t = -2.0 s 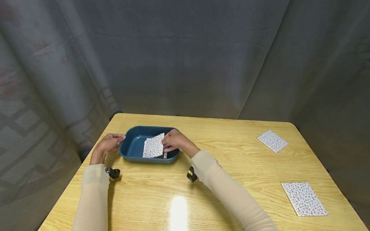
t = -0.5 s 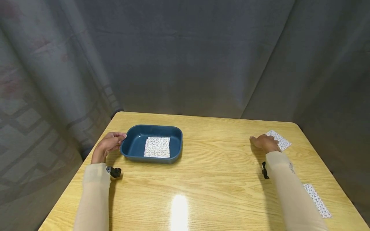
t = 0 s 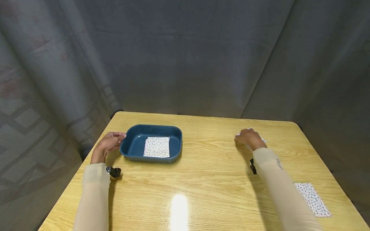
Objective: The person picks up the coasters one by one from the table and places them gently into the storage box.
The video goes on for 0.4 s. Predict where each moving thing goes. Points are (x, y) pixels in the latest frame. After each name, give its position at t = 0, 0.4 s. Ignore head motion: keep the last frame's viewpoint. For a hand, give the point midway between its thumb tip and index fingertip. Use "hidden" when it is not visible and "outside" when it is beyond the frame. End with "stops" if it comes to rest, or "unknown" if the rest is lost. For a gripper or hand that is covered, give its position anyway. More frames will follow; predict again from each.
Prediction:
white speckled square coaster: (252, 138) (227, 144)
right hand: (242, 135) (223, 137)

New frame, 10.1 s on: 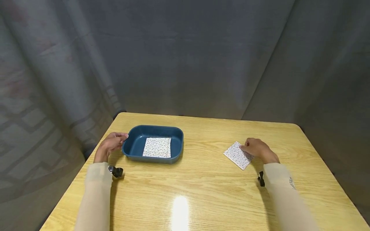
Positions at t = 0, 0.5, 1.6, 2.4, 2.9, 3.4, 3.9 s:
white speckled square coaster: (239, 155) (234, 153) (234, 153) (229, 152) (224, 145) (219, 139) (215, 134)
right hand: (247, 150) (237, 152) (240, 147) (239, 147) (237, 140) (233, 134) (228, 130)

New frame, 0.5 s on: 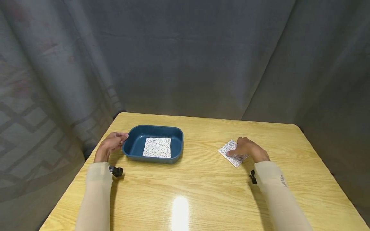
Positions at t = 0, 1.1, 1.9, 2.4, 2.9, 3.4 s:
white speckled square coaster: (234, 153) (233, 153) (229, 152) (224, 145) (219, 139) (214, 134)
right hand: (237, 152) (240, 148) (239, 147) (237, 140) (232, 134) (228, 130)

